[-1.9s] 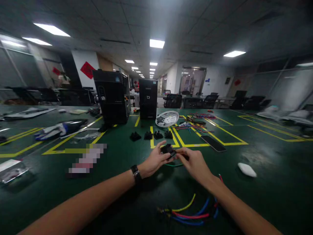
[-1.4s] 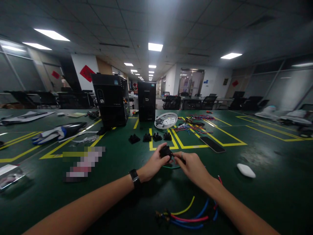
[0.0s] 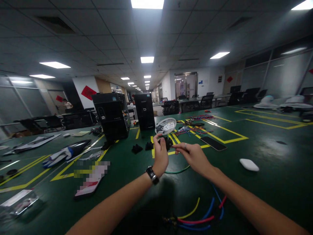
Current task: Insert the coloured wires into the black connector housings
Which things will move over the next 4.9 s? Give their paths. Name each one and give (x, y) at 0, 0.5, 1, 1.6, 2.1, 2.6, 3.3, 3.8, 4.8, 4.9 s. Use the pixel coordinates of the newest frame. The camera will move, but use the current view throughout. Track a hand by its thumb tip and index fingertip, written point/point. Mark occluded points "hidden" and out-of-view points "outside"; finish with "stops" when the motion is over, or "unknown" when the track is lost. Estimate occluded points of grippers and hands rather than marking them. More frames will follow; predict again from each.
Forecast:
black connector housing: (165, 142) (179, 138) (181, 143) stops
black connector housing: (137, 149) (137, 149) (137, 149) (137, 152) (160, 161) (160, 168) (162, 166) (162, 168) (136, 122) (139, 130)
red wire: (202, 221) (202, 221) (202, 221) (202, 221) (185, 192) (183, 187) (181, 182) (185, 186) (206, 166) (201, 164)
left hand: (158, 134)/(159, 132) (181, 129)/(181, 130) (181, 128)/(180, 125) (140, 157)/(140, 150) (165, 166)/(160, 153) (166, 172)/(156, 156) (164, 170)/(162, 154) (165, 176)/(165, 157) (126, 117)/(135, 116) (130, 122)/(137, 124)
right hand: (179, 150)/(173, 148) (172, 171)/(166, 169) (172, 181)/(170, 177) (174, 206)/(171, 205) (170, 185)/(171, 191) (165, 175)/(170, 176) (169, 167)/(173, 171) (167, 173)/(173, 177) (171, 162)/(171, 169) (170, 162)/(169, 166)

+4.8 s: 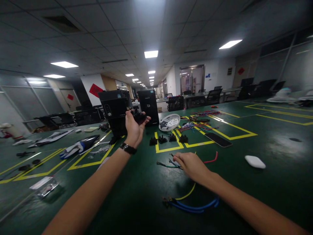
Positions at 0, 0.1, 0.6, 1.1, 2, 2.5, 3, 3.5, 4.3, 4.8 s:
black connector housing: (140, 118) (144, 125) (142, 140) (142, 142) stops
black connector housing: (153, 141) (153, 141) (153, 141) (153, 141) (165, 155) (165, 157) (168, 162) (167, 156) (144, 126) (156, 138)
red wire: (209, 161) (205, 159) (203, 154) stops
blue wire: (202, 208) (202, 208) (202, 208) (202, 208) (218, 198) (217, 200) (218, 200) (218, 199) (218, 202) (218, 202)
left hand: (130, 113)/(139, 112) (135, 118)/(141, 120) (139, 134)/(141, 138) (138, 135)/(139, 137) (171, 163)/(163, 148) (174, 167)/(164, 152) (168, 173)/(171, 154) (168, 164)/(166, 146) (137, 123)/(144, 123) (155, 132)/(156, 135)
right hand: (174, 157)/(175, 163) (174, 156)/(173, 160) (174, 205)/(175, 193) (171, 188)/(171, 188) (172, 158)/(174, 162) (172, 162)/(174, 166) (173, 166)/(178, 169) (172, 161)/(175, 172) (174, 161)/(177, 168) (172, 176)/(170, 167)

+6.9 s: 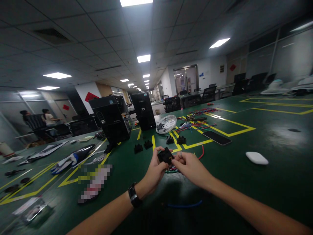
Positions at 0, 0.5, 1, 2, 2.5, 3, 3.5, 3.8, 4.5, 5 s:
black connector housing: (165, 156) (165, 156) (164, 157) (160, 155) (154, 134) (160, 144) stops
black connector housing: (170, 140) (170, 140) (170, 140) (170, 140) (170, 140) (170, 140) (170, 140) (169, 147) (167, 153) (170, 154)
blue wire: (185, 206) (185, 206) (185, 206) (185, 206) (185, 206) (201, 181) (213, 161) (194, 172) hidden hidden
left hand: (169, 165)/(164, 150) (168, 163)/(163, 149) (170, 164)/(165, 152) (161, 154)/(161, 149) (148, 126)/(151, 129) (162, 134)/(162, 136) (172, 144)/(172, 137) (176, 152)/(170, 141) (175, 161)/(173, 146) (169, 162)/(175, 146)
right hand: (174, 160)/(178, 167) (174, 161)/(176, 167) (173, 162)/(177, 170) (170, 161)/(177, 175) (174, 164)/(176, 165) (175, 213)/(172, 208) (177, 163)/(175, 162) (180, 149)/(180, 152) (176, 156)/(180, 160) (177, 159)/(181, 162)

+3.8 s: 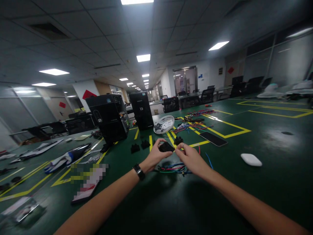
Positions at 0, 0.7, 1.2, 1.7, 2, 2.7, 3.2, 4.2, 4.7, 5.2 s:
black connector housing: (178, 140) (178, 140) (178, 140) (178, 140) (178, 140) (178, 140) (179, 141) (150, 166) (145, 176) (141, 175)
black connector housing: (166, 147) (161, 154) (165, 155) (164, 153) (158, 143) (168, 140) (168, 141) stops
red wire: (199, 151) (199, 151) (199, 151) (199, 151) (199, 151) (199, 151) (204, 165) (201, 171) (190, 216) (190, 216)
yellow wire: (188, 160) (188, 160) (188, 160) (188, 160) (188, 160) (192, 165) (195, 169) (196, 179) hidden hidden
green wire: (168, 172) (168, 172) (168, 172) (168, 172) (168, 172) (187, 171) (198, 171) (150, 204) (147, 234) (147, 234)
blue wire: (188, 173) hidden hidden hidden (186, 162) hidden hidden hidden hidden hidden
blue wire: (209, 160) (209, 160) (209, 160) (209, 160) (209, 160) (209, 160) (199, 159) (193, 169) (184, 209) (184, 209)
left hand: (172, 152)/(167, 141) (170, 162)/(169, 146) (165, 162)/(172, 146) (164, 140)/(170, 137) (150, 131)/(157, 131) (166, 131)/(169, 131) (179, 139)/(179, 134) (152, 171)/(154, 157) (148, 182)/(148, 166) (145, 183)/(146, 165)
right hand: (176, 150)/(176, 153) (172, 157)/(175, 161) (173, 159)/(177, 163) (169, 156)/(171, 164) (177, 142)/(180, 153) (167, 186)/(164, 161) (169, 185)/(167, 181) (167, 215)/(161, 208) (169, 210)/(168, 202) (177, 212)/(175, 202)

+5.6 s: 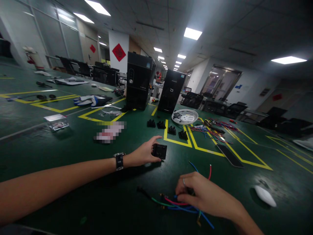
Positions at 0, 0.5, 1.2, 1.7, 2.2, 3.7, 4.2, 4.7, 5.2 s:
black connector housing: (159, 151) (171, 154) (170, 156) (171, 156) (175, 163) (180, 132) (196, 137) (199, 139) (199, 139)
black connector housing: (151, 123) (151, 123) (151, 123) (151, 123) (151, 123) (151, 123) (159, 123) (160, 129) (160, 135)
black connector housing: (161, 125) (161, 125) (161, 125) (161, 125) (161, 125) (161, 125) (164, 126) (172, 133) (174, 133)
left hand: (161, 162)/(164, 140) (177, 164)/(173, 148) (175, 167)/(177, 149) (176, 166)/(178, 149) (169, 174)/(185, 160) (177, 124)/(180, 127) (164, 127)/(163, 120) (171, 136)/(174, 127) (163, 142)/(165, 131)
right hand: (178, 196)/(180, 198) (179, 158)/(179, 164) (180, 156)/(181, 170) (179, 157)/(181, 173) (177, 160)/(182, 176) (178, 138)/(179, 122) (195, 141)/(193, 132) (178, 185)/(174, 170) unknown

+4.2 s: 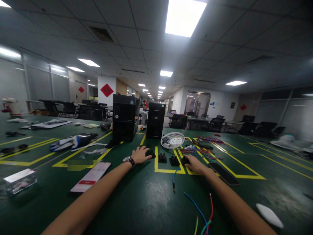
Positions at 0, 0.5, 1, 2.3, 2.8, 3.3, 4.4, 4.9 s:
black connector housing: (148, 153) (149, 159) (150, 167) (147, 183) (148, 183) (149, 183) (150, 183) (145, 178)
black connector housing: (153, 155) (162, 161) stops
red wire: (212, 210) (212, 210) hidden (197, 215) (197, 214) (198, 214) (203, 217) (157, 199)
left hand: (152, 156)/(151, 149) (161, 165)/(163, 154) (152, 176)/(153, 161) (157, 193)/(157, 170) (157, 193)/(157, 170) (158, 192)/(158, 171) (156, 184)/(161, 173) (152, 173)/(153, 171)
right hand: (186, 165)/(183, 155) (175, 233)/(168, 211) unknown

